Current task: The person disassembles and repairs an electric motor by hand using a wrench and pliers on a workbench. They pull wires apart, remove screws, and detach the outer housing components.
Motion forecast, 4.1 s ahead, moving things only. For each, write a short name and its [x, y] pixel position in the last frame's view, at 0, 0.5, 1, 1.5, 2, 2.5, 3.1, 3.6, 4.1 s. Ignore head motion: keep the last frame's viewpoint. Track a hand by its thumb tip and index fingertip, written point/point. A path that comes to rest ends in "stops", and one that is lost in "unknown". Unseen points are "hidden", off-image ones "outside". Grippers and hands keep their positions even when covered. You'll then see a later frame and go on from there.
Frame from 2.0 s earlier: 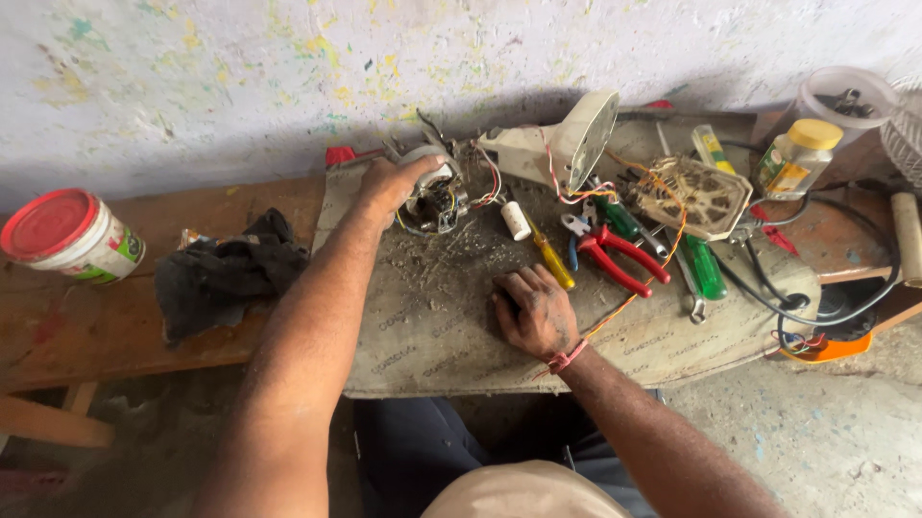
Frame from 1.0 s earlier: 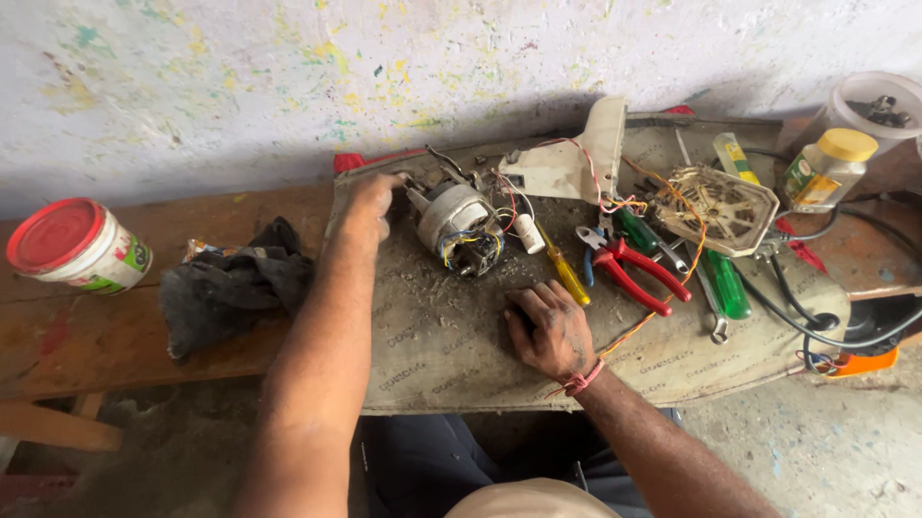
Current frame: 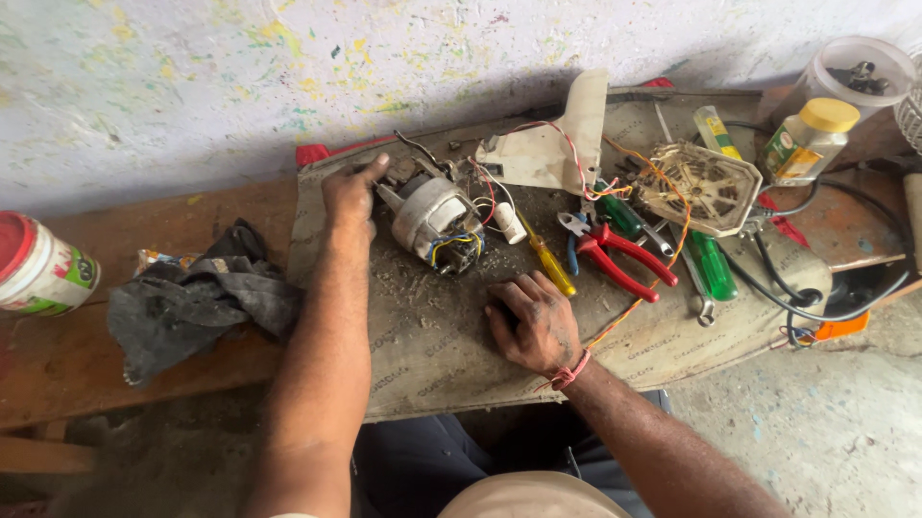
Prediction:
grey electric motor: [435, 222] [435, 222] [437, 222] [437, 223] [420, 209] stops
right hand: [491, 311]/[492, 294] [492, 311]/[493, 292] [491, 313]/[492, 295] [476, 294]/[490, 256] [400, 242]/[444, 180] [405, 243]/[446, 186] [405, 242]/[447, 183] stops

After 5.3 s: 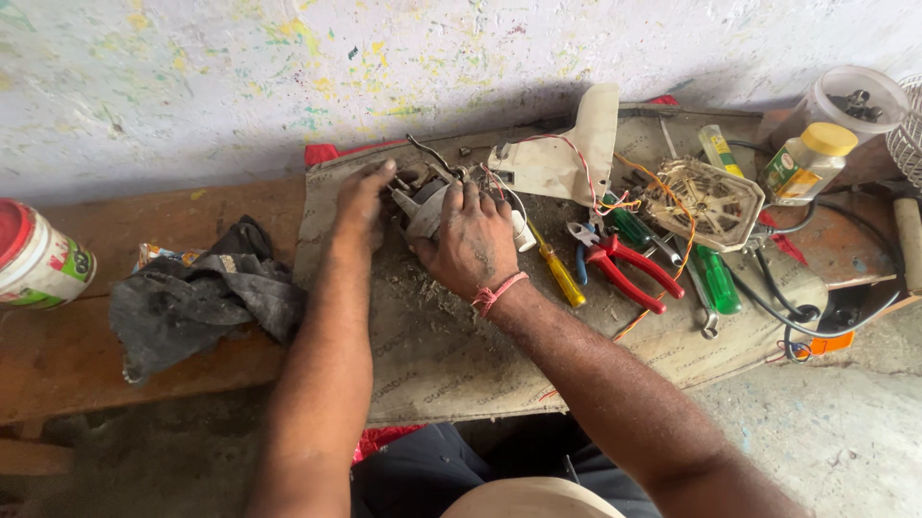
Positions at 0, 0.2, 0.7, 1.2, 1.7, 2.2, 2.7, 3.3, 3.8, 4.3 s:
long steel ring wrench: hidden hidden hidden hidden hidden [632, 197] [602, 209] [542, 197] [551, 168] [551, 151]
left hand: [391, 165]/[396, 166] [394, 170]/[404, 161] [397, 164]/[393, 168] [395, 163]/[386, 165] [393, 161]/[384, 165] [400, 162]/[390, 167] [400, 160]/[392, 168] [402, 162]/[393, 167] [400, 161]/[393, 164] [371, 150]/[380, 154]
right hand: [417, 242]/[463, 178] [416, 243]/[460, 180] [413, 245]/[455, 176] [670, 224]/[674, 218] [664, 264]/[644, 256] [653, 235]/[649, 226] [610, 142]/[611, 154] [540, 203]/[546, 202] [536, 202]/[520, 191] [534, 191]/[525, 183]

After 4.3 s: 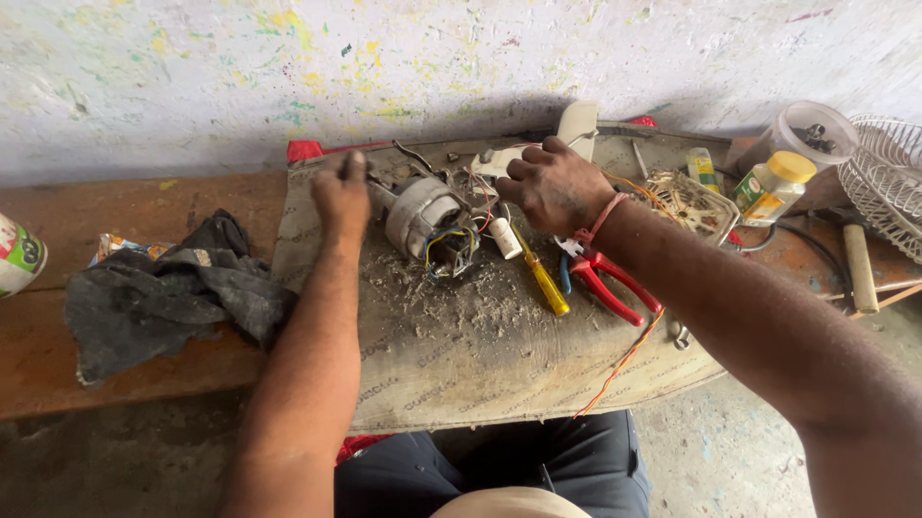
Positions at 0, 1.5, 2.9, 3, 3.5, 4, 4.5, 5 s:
long steel ring wrench: [542, 163] [538, 154] [529, 159] [521, 154] [433, 250] [541, 161] [524, 151] [477, 171]
left hand: [359, 152]/[368, 157] [434, 192]/[421, 170] [439, 204]/[433, 170] stops
right hand: [524, 201]/[515, 192] [531, 149]/[524, 149] [518, 160]/[518, 160] [503, 159]/[506, 145] [441, 252]/[445, 241] [533, 149]/[521, 172] [516, 137]/[508, 159] [476, 191]/[469, 178]

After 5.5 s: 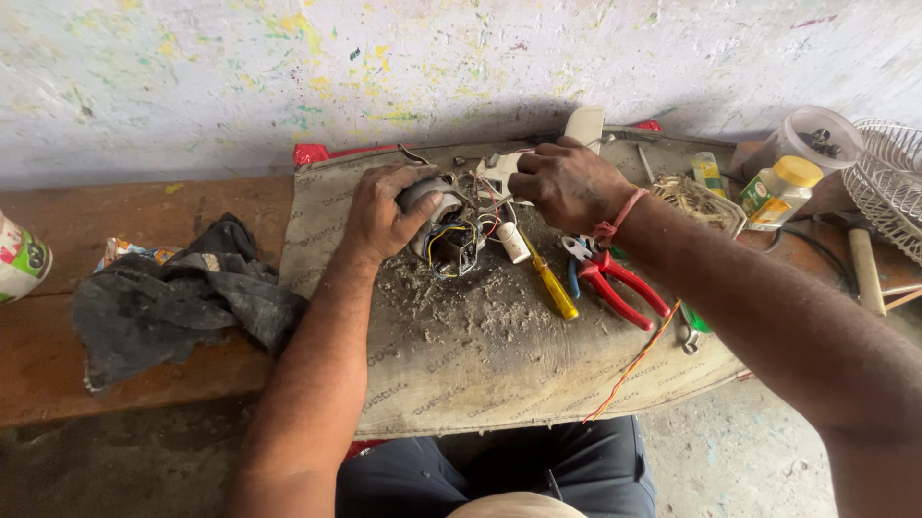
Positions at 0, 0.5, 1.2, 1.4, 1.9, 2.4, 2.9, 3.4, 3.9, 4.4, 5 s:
grey electric motor: [441, 224] [442, 225] [441, 227] [443, 228] [445, 227] [437, 226] [441, 228] [435, 253] [455, 246] [455, 249] [447, 247]
long steel ring wrench: [547, 171] [540, 165] [531, 133] [534, 132] [502, 124] [524, 142] [530, 164] [428, 196] [599, 284] stops
left hand: [442, 197]/[434, 171] [442, 195]/[433, 170] [444, 197]/[435, 174] [445, 195]/[436, 176] [446, 197]/[438, 178] [438, 199]/[433, 175] [440, 196]/[434, 177] [443, 201]/[431, 178] [454, 199]/[472, 179] [464, 217]/[488, 221] [464, 214]/[463, 211]
right hand: [534, 191]/[525, 193] [504, 195]/[518, 184] [493, 194]/[505, 178] [495, 191]/[502, 175] [495, 187]/[508, 178] [494, 193]/[501, 186] [504, 198]/[513, 188] [470, 227]/[481, 237] [576, 275]/[575, 251] [579, 274]/[580, 248] [579, 272]/[582, 249]

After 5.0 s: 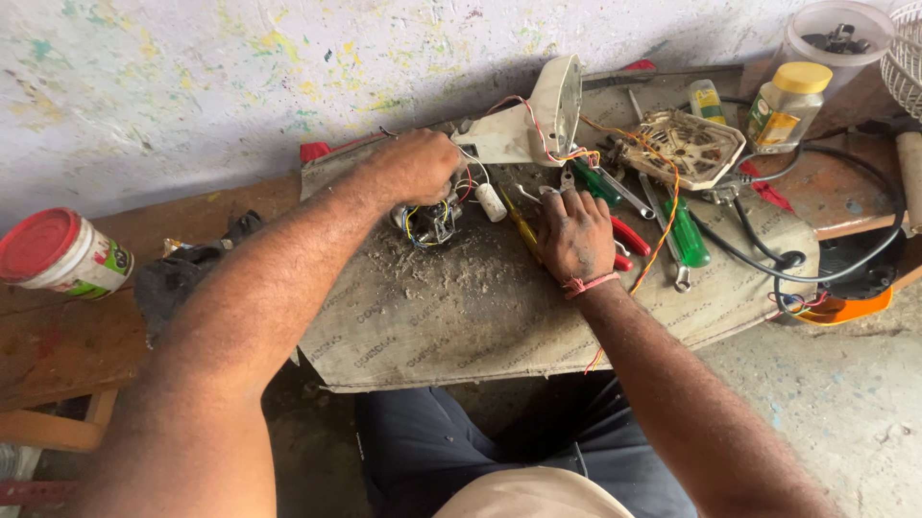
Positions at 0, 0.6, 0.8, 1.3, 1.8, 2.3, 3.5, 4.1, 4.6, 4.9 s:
left hand: [437, 181]/[438, 179] [442, 183]/[450, 184] [448, 186]/[454, 180] [437, 183]/[440, 186] [444, 183]/[445, 180] [445, 190]/[456, 184] [447, 194]/[468, 171] [455, 200]/[463, 180] [448, 198]/[468, 181] [446, 187]/[458, 176]

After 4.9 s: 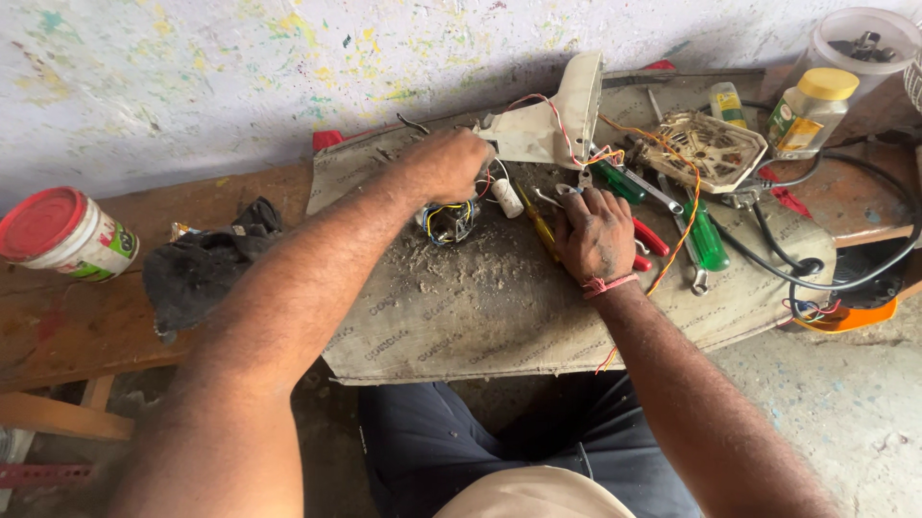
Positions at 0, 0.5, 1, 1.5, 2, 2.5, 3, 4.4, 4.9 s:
left hand: [463, 178]/[475, 168] [462, 179]/[475, 170] [458, 181]/[475, 179] [460, 182]/[480, 181] [466, 181]/[481, 170] [472, 119]/[477, 120] [438, 138]/[437, 135] [426, 180]/[438, 166] [457, 184]/[465, 177]

